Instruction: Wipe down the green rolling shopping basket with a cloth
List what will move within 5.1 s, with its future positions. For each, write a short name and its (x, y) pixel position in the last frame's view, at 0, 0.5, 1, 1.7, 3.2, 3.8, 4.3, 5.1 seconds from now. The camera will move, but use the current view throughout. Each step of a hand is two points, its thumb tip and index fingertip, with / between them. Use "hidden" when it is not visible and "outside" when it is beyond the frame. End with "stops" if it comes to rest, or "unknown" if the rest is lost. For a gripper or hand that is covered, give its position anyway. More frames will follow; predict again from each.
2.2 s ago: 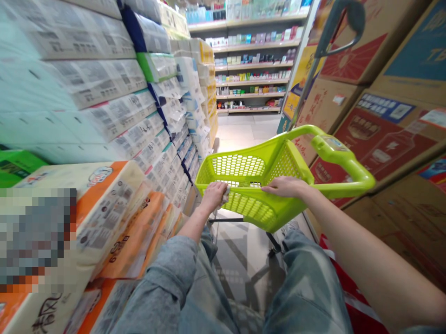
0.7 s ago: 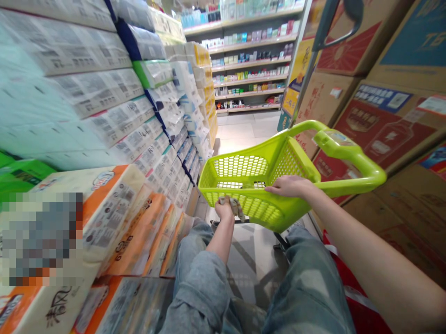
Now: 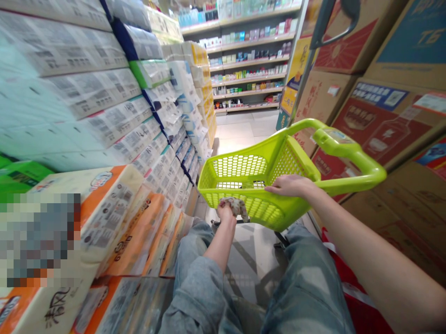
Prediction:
green rolling shopping basket: (265, 181) (265, 181) (266, 182) (265, 183) (262, 178) (259, 178) (258, 174) (255, 176)
patterned gray cloth: (236, 207) (223, 212) (222, 213) (236, 195) (212, 199) (212, 204) (221, 205) (244, 216)
left hand: (228, 201)/(226, 201) (216, 205)/(215, 206) (217, 200)/(214, 202) (234, 197)/(236, 195) (209, 197)/(210, 198) (210, 203)/(210, 203) (217, 205)/(218, 206) (240, 219)/(242, 213)
right hand: (265, 188)/(275, 193) (265, 190)/(275, 194) (265, 190)/(277, 194) (266, 192)/(278, 195) (251, 189)/(264, 191) (243, 192)/(257, 195) (251, 187)/(258, 184) (255, 192)/(253, 191)

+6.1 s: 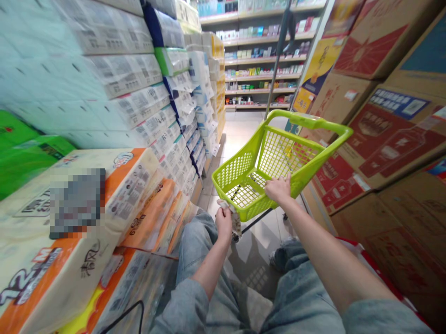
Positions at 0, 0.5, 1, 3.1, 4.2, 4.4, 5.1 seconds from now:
green rolling shopping basket: (265, 170) (268, 170) (271, 171) (274, 173) (277, 175) (271, 175) (270, 173)
patterned gray cloth: (232, 214) (247, 220) hidden (222, 180) (233, 195) (234, 201) (239, 214)
left hand: (225, 209)/(227, 211) (249, 216)/(245, 216) unknown
right hand: (268, 185)/(266, 188) (271, 187)/(270, 189) (268, 188)/(268, 193) (260, 203)/(263, 209) (275, 202)/(277, 207) (271, 201)/(272, 206) (259, 203)/(259, 208)

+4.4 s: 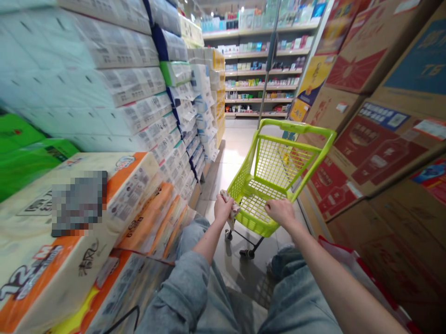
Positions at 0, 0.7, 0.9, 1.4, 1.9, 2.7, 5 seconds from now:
patterned gray cloth: (231, 205) (236, 218) (235, 218) (237, 220) (239, 223) (242, 224) (234, 192)
left hand: (231, 199)/(226, 199) (242, 214)/(235, 213) (237, 211)/(233, 214) (237, 215)/(237, 215) (240, 217)/(238, 217) (243, 220)/(241, 219) (231, 196)/(232, 190)
right hand: (267, 206)/(268, 211) (255, 208)/(255, 213) (255, 208)/(255, 212) (253, 209)/(254, 213) (254, 211)/(255, 214) (253, 209)/(254, 213) (257, 212)/(258, 216)

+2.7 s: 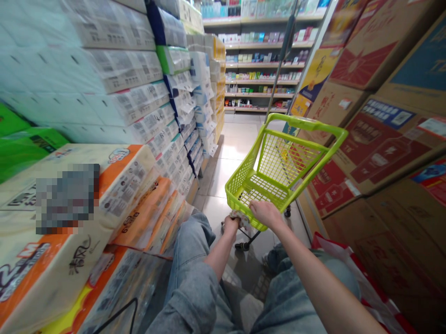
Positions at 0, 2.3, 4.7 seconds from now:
patterned gray cloth: (240, 220) (233, 188) hidden
left hand: (241, 216)/(240, 215) (230, 192)/(231, 186) unknown

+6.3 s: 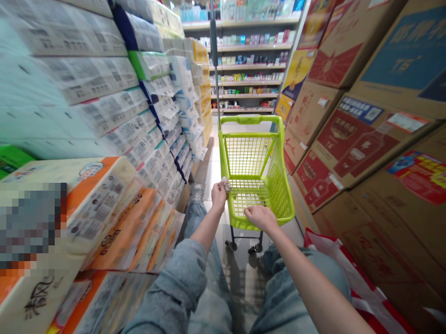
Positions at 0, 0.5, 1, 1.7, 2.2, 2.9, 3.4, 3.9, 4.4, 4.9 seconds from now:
patterned gray cloth: hidden (232, 185) (239, 202) (230, 185) (240, 210) (231, 203) (235, 210) (235, 211) (242, 220) (234, 198)
right hand: (247, 209)/(249, 217) (247, 209)/(249, 216) (256, 209)/(257, 216) (251, 209)/(253, 215) (252, 208)/(255, 215) (244, 206)/(247, 214) (246, 208)/(249, 214) stops

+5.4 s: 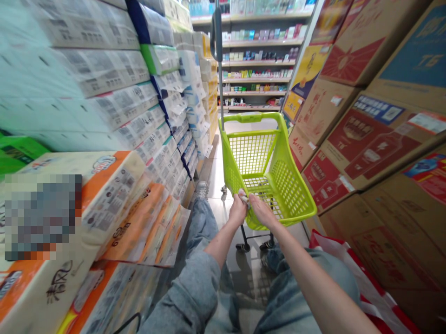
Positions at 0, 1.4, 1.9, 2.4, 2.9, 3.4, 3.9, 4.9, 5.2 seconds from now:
green rolling shopping basket: (263, 173) (256, 173) (252, 174) (252, 174) (254, 174) (258, 176) (258, 175) stops
patterned gray cloth: (243, 197) (246, 194) (242, 193) (236, 204) (238, 194) (236, 208) (237, 193) (247, 201) (249, 205)
left hand: (245, 197)/(243, 197) (248, 194)/(244, 194) (241, 192)/(240, 192) (237, 203)/(236, 201) (238, 195)/(239, 194) (236, 202)/(236, 203) (239, 191)/(239, 190) (250, 200)/(246, 196) (254, 201)/(248, 198)
right hand: (251, 196)/(246, 195) (262, 205)/(256, 210) (262, 206)/(257, 213) (260, 211)/(254, 210) (259, 209)/(254, 210) (264, 211)/(257, 208) (263, 211)/(256, 208) (262, 207)/(257, 211) (260, 207)/(255, 206)

